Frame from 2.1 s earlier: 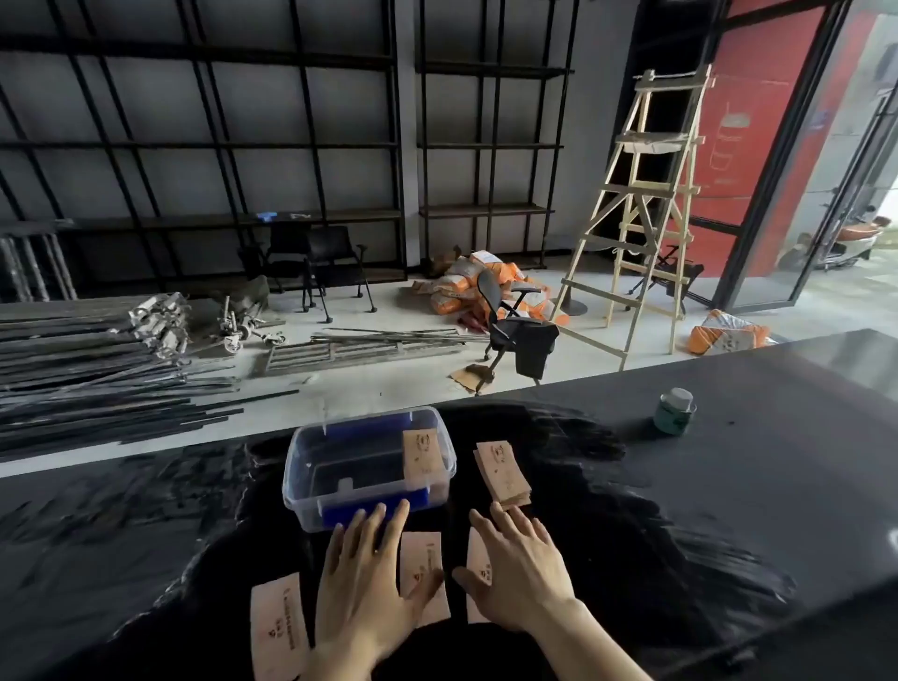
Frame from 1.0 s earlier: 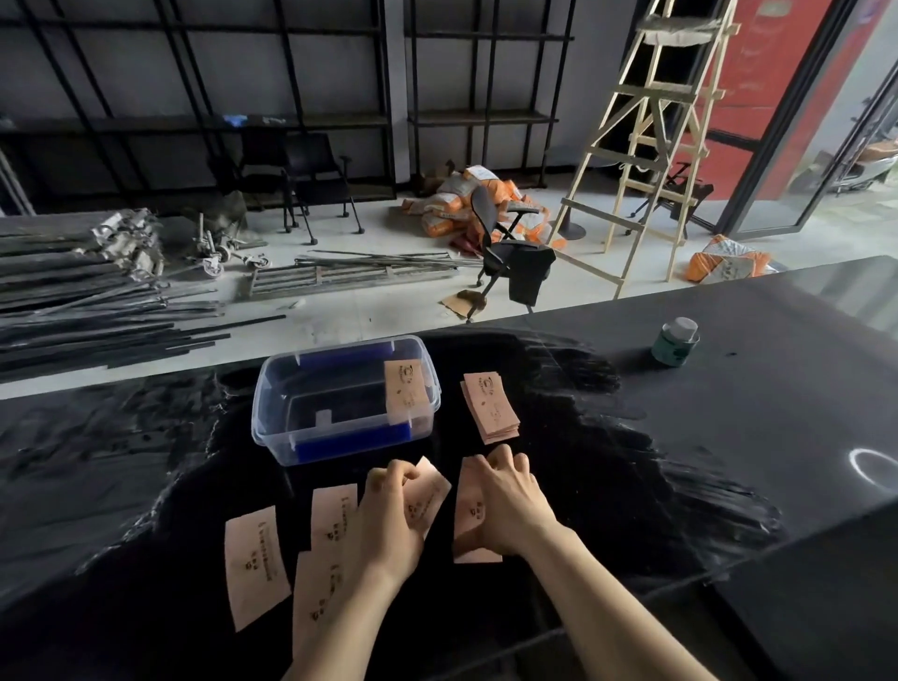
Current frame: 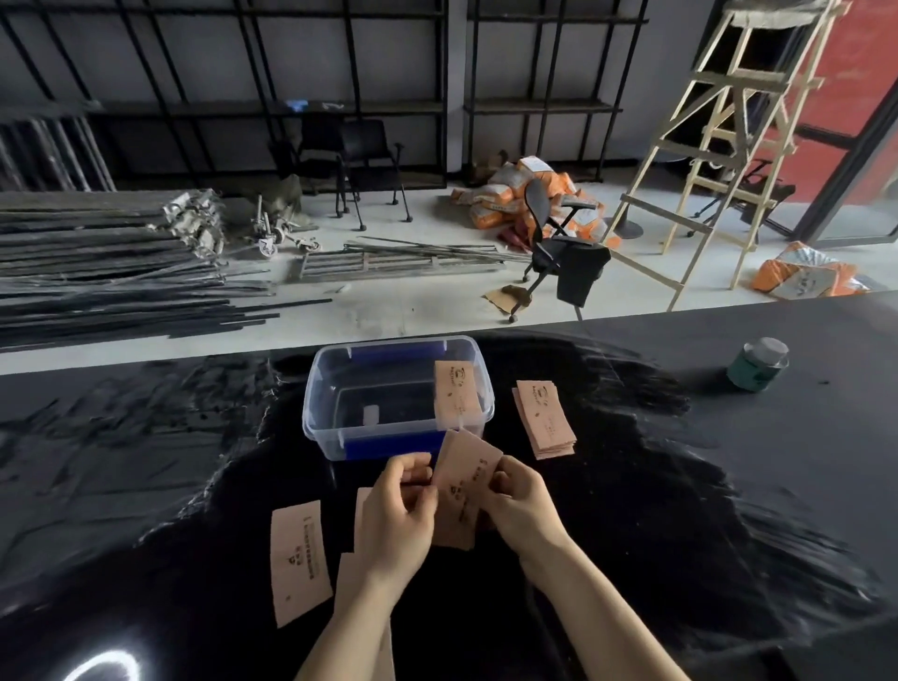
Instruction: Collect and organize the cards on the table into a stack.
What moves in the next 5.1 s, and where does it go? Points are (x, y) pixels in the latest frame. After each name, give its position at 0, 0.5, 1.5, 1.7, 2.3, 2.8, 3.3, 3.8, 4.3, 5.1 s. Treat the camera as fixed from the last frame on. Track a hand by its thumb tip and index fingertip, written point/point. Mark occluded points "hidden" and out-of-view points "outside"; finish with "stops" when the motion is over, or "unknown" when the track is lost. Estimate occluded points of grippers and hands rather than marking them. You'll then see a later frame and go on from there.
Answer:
pink printed card: (463, 484) (431, 509) (428, 507) (427, 511) (434, 511) (418, 511) (371, 525) (380, 522) hidden hidden
pink printed card: (363, 517) (369, 532) (376, 531) (381, 532) (383, 536) (389, 515) hidden hidden hidden hidden
pink printed card: (351, 604) (371, 634) (378, 579) hidden hidden hidden hidden hidden hidden hidden
left hand: (434, 489)/(429, 457) (380, 616)/(370, 536) (394, 559)/(364, 465) (393, 553)/(379, 458) (388, 565)/(391, 462) (377, 487)/(372, 444) (320, 542)/(270, 490) (340, 500)/(339, 479) (513, 491)/(488, 473) (549, 407)/(510, 392)
right hand: (470, 489)/(468, 472) (440, 498)/(434, 476) (441, 502)/(429, 482) (441, 507)/(425, 491) (446, 505)/(431, 484) (432, 510)/(416, 487) (394, 521)/(376, 508) (397, 518)/(381, 509) (515, 496)/(517, 479) (562, 401)/(570, 387)

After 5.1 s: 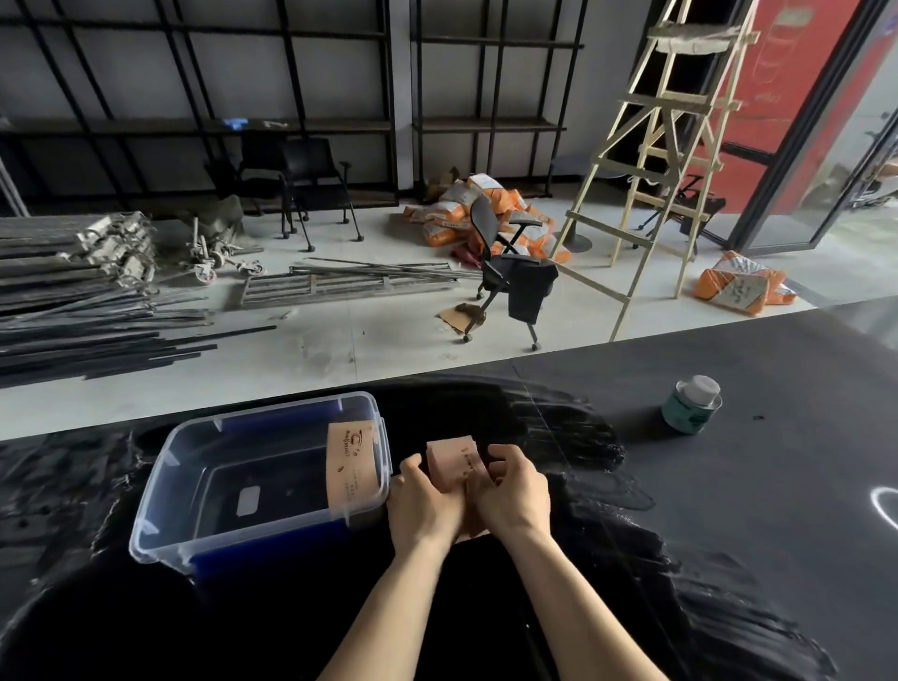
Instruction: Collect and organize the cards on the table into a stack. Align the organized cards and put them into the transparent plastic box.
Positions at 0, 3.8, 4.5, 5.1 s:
stack of pink cards: (457, 477) (250, 649) (258, 650) (266, 645)
left hand: (461, 479)/(420, 459) outside/(242, 618) (180, 614)/(217, 595) (183, 622)/(210, 611)
right hand: (476, 470)/(489, 449) (277, 580)/(293, 552) (293, 584)/(290, 626) (313, 579)/(304, 612)

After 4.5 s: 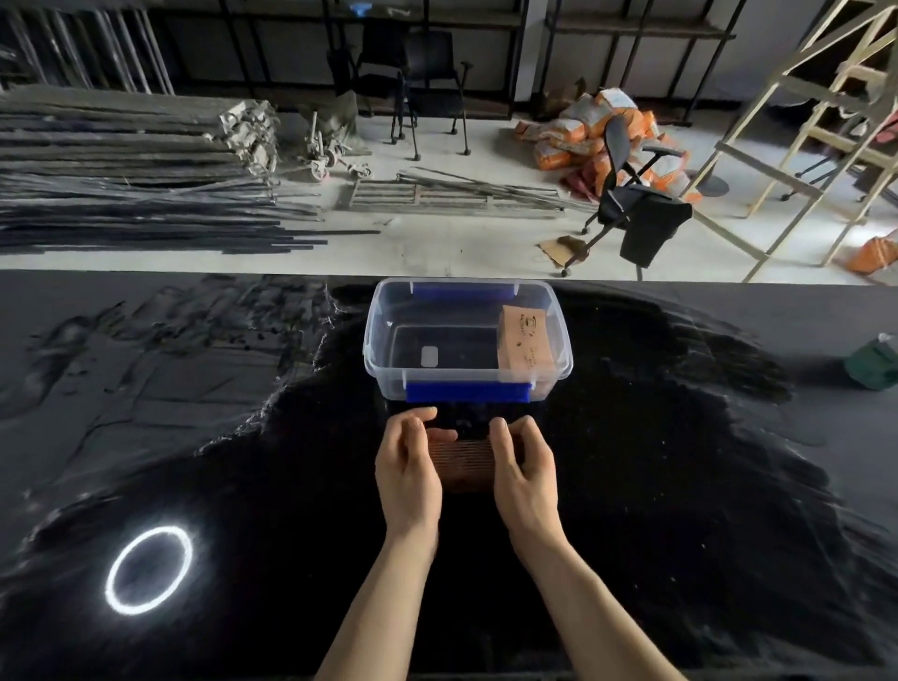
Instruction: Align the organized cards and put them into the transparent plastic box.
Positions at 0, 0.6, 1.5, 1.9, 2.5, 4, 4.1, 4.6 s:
stack of pink cards: (462, 463) (463, 462) (467, 457) (471, 457) (461, 410) (475, 344) (478, 349) (483, 378)
left hand: (414, 419)/(437, 414) (408, 428)/(428, 425) (480, 462)/(483, 413) (465, 470)/(487, 422) (476, 416)/(455, 399) (480, 335)/(460, 334) (482, 342)/(460, 341) (484, 380)/(471, 373)
right hand: (495, 421)/(493, 451) (506, 423)/(497, 446) (507, 422)/(499, 446) (500, 417)/(493, 439) (470, 423)/(477, 390) (628, 384)/(633, 351) (605, 393)/(622, 357) (589, 405)/(611, 370)

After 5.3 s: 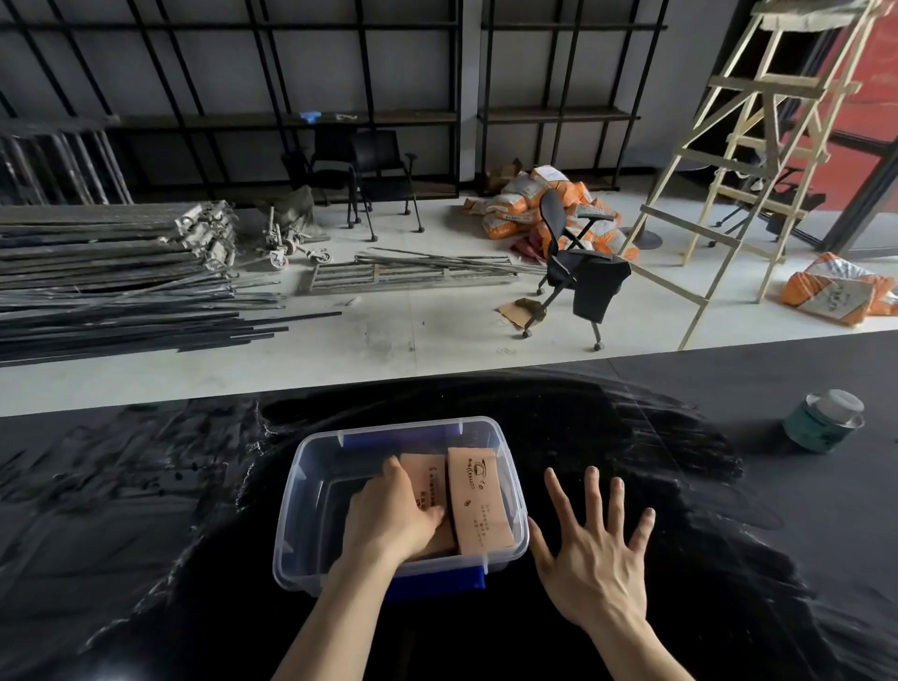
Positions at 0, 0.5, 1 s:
left hand: (442, 504)/(402, 466) (451, 505)/(415, 478) (453, 492)/(409, 434)

